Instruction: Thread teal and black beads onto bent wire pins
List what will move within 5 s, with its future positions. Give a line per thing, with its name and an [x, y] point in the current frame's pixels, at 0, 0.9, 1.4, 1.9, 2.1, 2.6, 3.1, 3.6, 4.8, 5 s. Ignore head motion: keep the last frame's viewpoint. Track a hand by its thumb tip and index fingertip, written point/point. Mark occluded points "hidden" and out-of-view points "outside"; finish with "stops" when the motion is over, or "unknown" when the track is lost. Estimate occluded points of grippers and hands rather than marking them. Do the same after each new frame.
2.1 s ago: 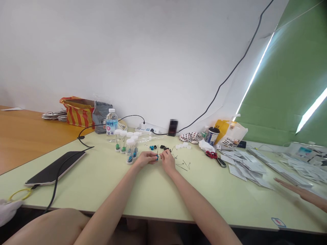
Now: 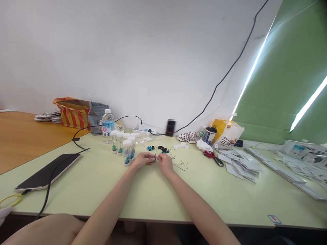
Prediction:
right hand: [158, 157]/[158, 160] [155, 158]/[156, 161] [156, 158]/[157, 161] [156, 158]/[156, 161] [158, 157]/[158, 160] [163, 156]/[164, 158] [181, 149]/[179, 152] [185, 156]/[185, 156] [169, 149]/[169, 150] [163, 152]/[165, 153]

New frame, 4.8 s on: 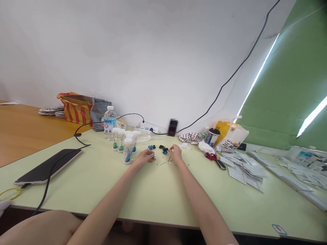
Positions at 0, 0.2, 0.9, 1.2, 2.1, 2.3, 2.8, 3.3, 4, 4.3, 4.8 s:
right hand: [170, 149]/[170, 150] [164, 152]/[166, 153] [157, 162]/[159, 159] [157, 161]/[159, 158] [161, 154]/[160, 156] [159, 156]/[160, 156] [159, 156]/[157, 161] [159, 158]/[157, 157] [158, 159]/[156, 162] stops

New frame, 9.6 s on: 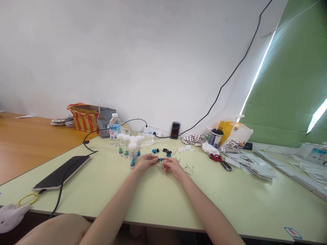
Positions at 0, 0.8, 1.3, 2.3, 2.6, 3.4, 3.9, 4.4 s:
teal bead piece on wire pin: [160, 160] [160, 160] [160, 160] [162, 163] [163, 164] [164, 165] [165, 164] [172, 155]
left hand: [158, 159]/[157, 158] [158, 159]/[157, 158] [158, 159]/[157, 158] [162, 165]/[162, 163] [161, 165]/[164, 165] [148, 150]/[147, 143] [149, 148]/[150, 143] [158, 148]/[158, 142]
right hand: [163, 162]/[161, 160] [162, 162]/[161, 160] [162, 163]/[160, 163] [160, 161]/[162, 154] [164, 158]/[165, 153] [165, 160]/[164, 154] [166, 159]/[164, 154] [179, 148]/[176, 149]

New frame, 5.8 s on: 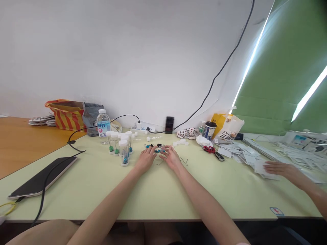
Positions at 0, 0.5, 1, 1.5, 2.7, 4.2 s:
teal bead piece on wire pin: [159, 150] [156, 153] hidden hidden [148, 154] [149, 152]
clear plastic tube: [156, 150] [158, 151] [158, 153] [154, 149] [150, 152] [153, 150]
left hand: [156, 154]/[157, 147] [156, 154]/[158, 147] [158, 157]/[161, 150] [154, 153]/[155, 146] [150, 154]/[150, 148] [151, 153]/[153, 147]
right hand: [170, 145]/[166, 147] [166, 147]/[163, 147] [161, 152]/[159, 153] [179, 147]/[177, 147] [163, 163]/[162, 161] [180, 153]/[180, 145]

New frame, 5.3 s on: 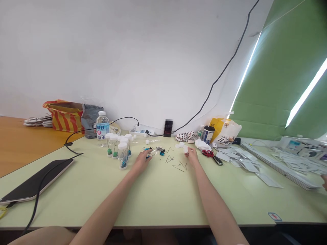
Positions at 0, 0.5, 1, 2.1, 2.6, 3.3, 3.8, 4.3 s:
white plastic cap: [186, 150] [187, 152] [188, 151] [188, 155] [169, 153] [168, 153] [163, 146] [149, 144]
left hand: [151, 157]/[152, 151] [151, 157]/[152, 152] [151, 157]/[152, 152] [151, 157]/[153, 152] [153, 160]/[157, 154] [154, 160]/[157, 154] [154, 160]/[155, 153] [150, 160]/[148, 142]
right hand: [188, 147]/[186, 148] [185, 152]/[189, 152] [186, 150]/[187, 150] [186, 154]/[188, 151] [168, 156]/[167, 151] [167, 157]/[165, 151] [159, 152]/[162, 140] [147, 154]/[149, 142]

